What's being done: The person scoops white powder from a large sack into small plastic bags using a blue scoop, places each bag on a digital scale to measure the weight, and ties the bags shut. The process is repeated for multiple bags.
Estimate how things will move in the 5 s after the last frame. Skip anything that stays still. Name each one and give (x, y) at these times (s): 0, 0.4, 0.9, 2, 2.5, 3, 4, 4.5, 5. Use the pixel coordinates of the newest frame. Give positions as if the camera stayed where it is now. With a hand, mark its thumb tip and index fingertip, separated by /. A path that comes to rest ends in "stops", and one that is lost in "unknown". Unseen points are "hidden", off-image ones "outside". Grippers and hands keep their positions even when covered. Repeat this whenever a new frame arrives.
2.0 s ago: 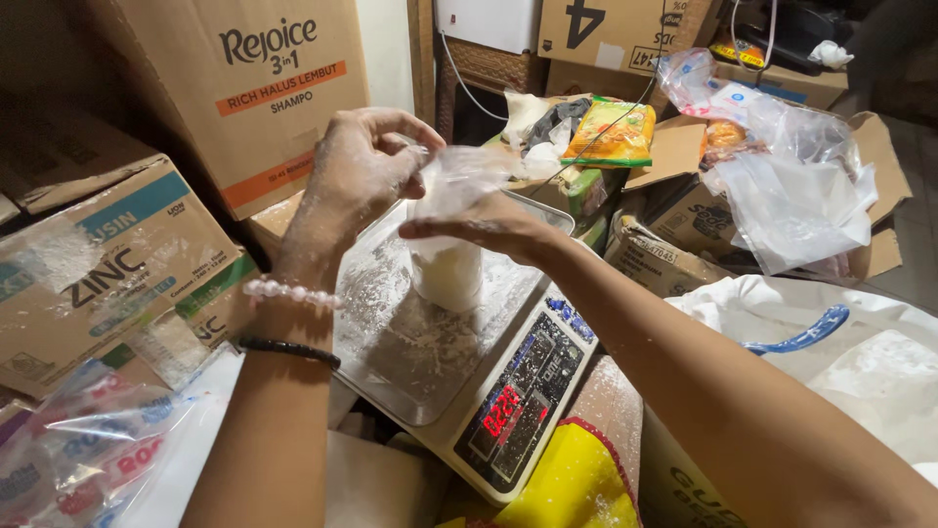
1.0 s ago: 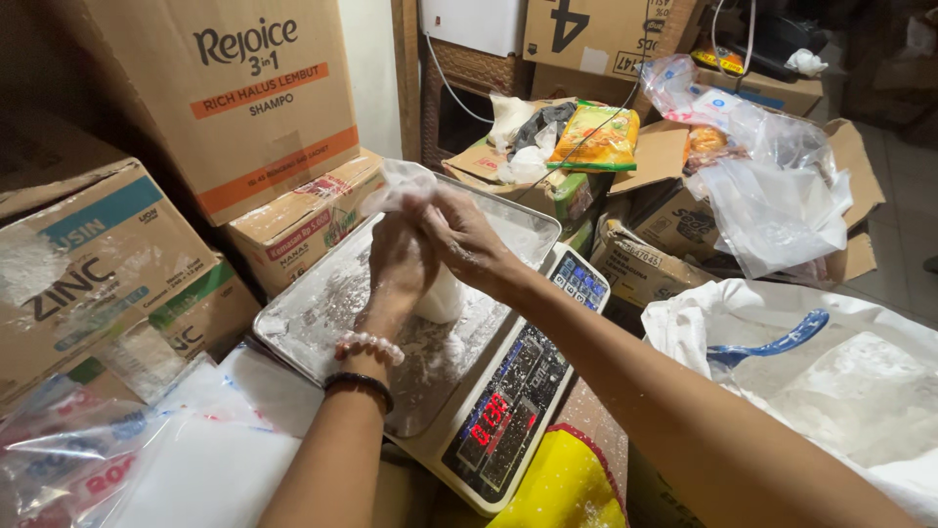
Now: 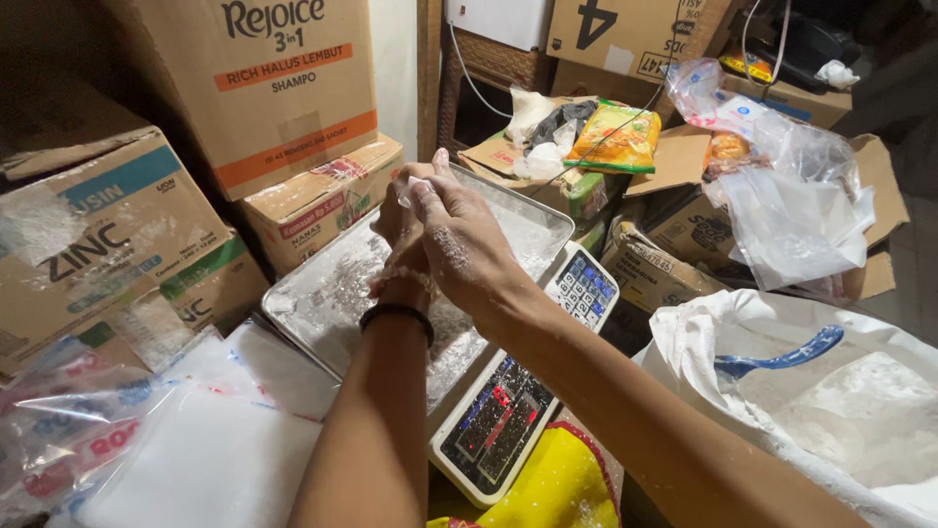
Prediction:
small plastic bag of white powder: (442, 296) (444, 302) (447, 310) (416, 272) (438, 274) (443, 249) (436, 270) (422, 286) (421, 287)
left hand: (441, 163)/(433, 178) (439, 177)/(426, 191) (459, 189)/(433, 184) (448, 212)/(441, 180) (426, 210)/(431, 210) (431, 181)/(419, 196) (417, 234)/(415, 234) (400, 248)/(414, 237) (408, 222)/(414, 218)
right hand: (416, 181)/(393, 179) (421, 205)/(401, 209) (452, 233)/(403, 175) (439, 166)/(445, 168) (456, 173)/(456, 181) (443, 169)/(426, 183) (429, 217)/(434, 175) (422, 240)/(435, 189) (436, 217)/(422, 191)

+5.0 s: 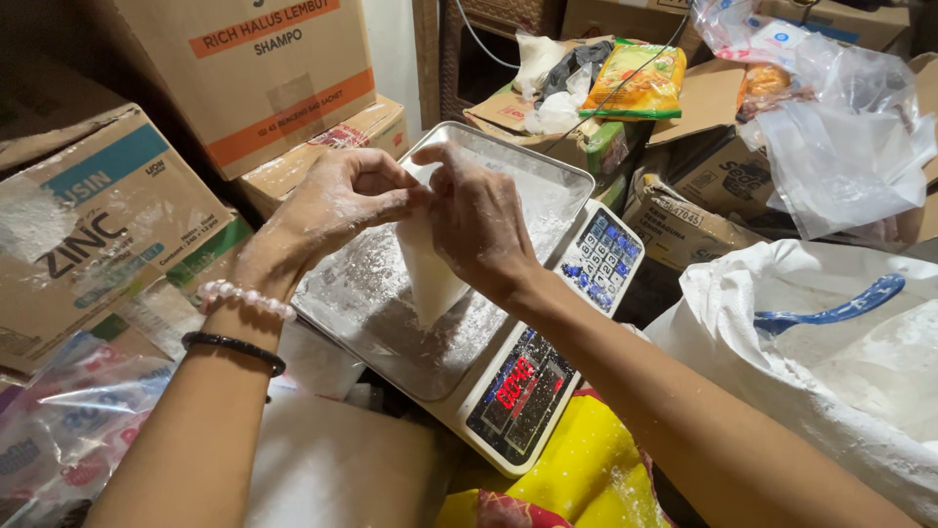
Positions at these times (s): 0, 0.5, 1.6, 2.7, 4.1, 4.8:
small plastic bag of white powder: (429, 264) (436, 271) (450, 260) (445, 259) (519, 322) (875, 468)
left hand: (410, 195)/(416, 190) (419, 198)/(422, 195) (412, 191)/(419, 187) (445, 192)/(451, 176) (469, 200)/(487, 214) (867, 301)/(888, 328)
right hand: (439, 188)/(422, 160) (427, 181)/(428, 182) (442, 195)/(438, 182) (439, 172)/(446, 170) (558, 276)/(514, 299) outside/(854, 404)

